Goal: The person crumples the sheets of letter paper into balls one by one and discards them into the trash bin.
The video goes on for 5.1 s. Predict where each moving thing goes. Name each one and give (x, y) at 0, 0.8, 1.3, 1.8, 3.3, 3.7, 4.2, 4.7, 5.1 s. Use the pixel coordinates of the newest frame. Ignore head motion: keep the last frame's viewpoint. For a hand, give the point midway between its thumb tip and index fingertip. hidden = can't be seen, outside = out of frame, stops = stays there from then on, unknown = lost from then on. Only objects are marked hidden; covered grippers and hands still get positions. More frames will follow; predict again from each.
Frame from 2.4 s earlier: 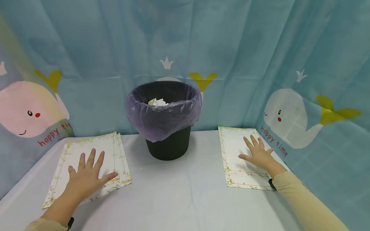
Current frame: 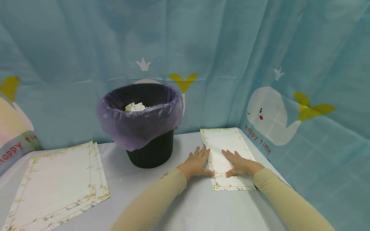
white letter paper with floral border: (228, 150) (222, 148) (217, 159) (199, 159) (168, 177) (170, 168) (170, 178) (170, 185) (169, 182)
left hand: (208, 163) (211, 162) (199, 157) (185, 159) (166, 180) (161, 172) (162, 172) (163, 174) (162, 176)
right hand: (221, 164) (224, 158) (233, 154) (215, 156) (167, 179) (168, 172) (168, 174) (166, 180) (164, 171)

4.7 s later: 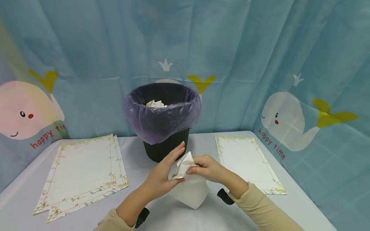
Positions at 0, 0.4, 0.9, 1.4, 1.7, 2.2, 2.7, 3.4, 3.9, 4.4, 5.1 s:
white letter paper with floral border: (188, 178) (187, 174) (184, 164) (184, 165) (184, 164) (185, 167) (182, 169) (175, 161) (177, 163) (177, 161) (181, 164)
left hand: (182, 167) (180, 169) (171, 158) (173, 158) (174, 162) (177, 169) (174, 168) (169, 169) (171, 171) (170, 169) (173, 164)
right hand: (184, 173) (182, 164) (185, 156) (181, 158) (183, 157) (185, 157) (180, 161) (177, 151) (177, 157) (175, 160) (181, 163)

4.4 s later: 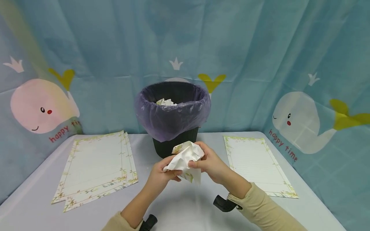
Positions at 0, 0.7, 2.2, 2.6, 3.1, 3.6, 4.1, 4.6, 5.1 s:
white letter paper with floral border: (186, 159) (190, 162) (187, 167) (185, 168) (184, 174) (188, 156) (183, 154) (186, 162) (187, 158)
left hand: (179, 166) (182, 161) (182, 169) (182, 168) (177, 169) (179, 152) (179, 153) (179, 163) (174, 154)
right hand: (184, 157) (189, 161) (186, 160) (185, 163) (192, 169) (191, 155) (187, 153) (190, 150) (188, 154)

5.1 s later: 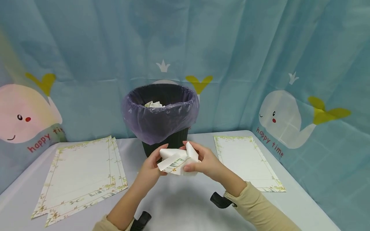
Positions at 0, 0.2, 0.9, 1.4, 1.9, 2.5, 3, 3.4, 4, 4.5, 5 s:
white letter paper with floral border: (177, 160) (178, 158) (175, 158) (174, 160) (173, 159) (174, 165) (175, 156) (174, 161) (176, 165) (173, 167) (172, 172)
left hand: (164, 157) (160, 148) (165, 159) (165, 163) (164, 157) (165, 165) (166, 157) (169, 164) (170, 172) (166, 164) (171, 165)
right hand: (178, 155) (178, 154) (175, 161) (173, 161) (174, 158) (172, 164) (176, 155) (174, 160) (174, 164) (173, 172) (172, 175)

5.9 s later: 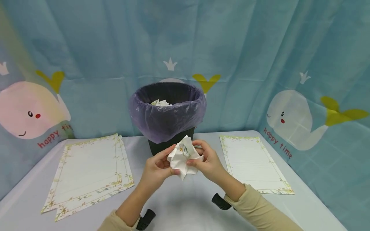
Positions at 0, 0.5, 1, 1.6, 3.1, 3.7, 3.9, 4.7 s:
white letter paper with floral border: (184, 157) (178, 162) (182, 166) (182, 159) (180, 157) (183, 158) (184, 160) (182, 156)
left hand: (175, 160) (169, 159) (172, 161) (172, 156) (171, 151) (173, 153) (175, 154) (176, 157)
right hand: (185, 155) (174, 161) (179, 171) (178, 164) (181, 153) (179, 160) (179, 162) (179, 152)

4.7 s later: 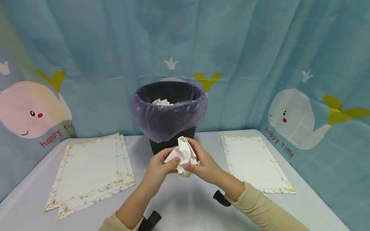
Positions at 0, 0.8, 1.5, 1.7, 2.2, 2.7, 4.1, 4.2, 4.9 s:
white letter paper with floral border: (183, 156) (184, 166) (186, 154) stops
right hand: (179, 152) (179, 161) (182, 141) (184, 140) (183, 151) (178, 154) (184, 152) (186, 149) (181, 154)

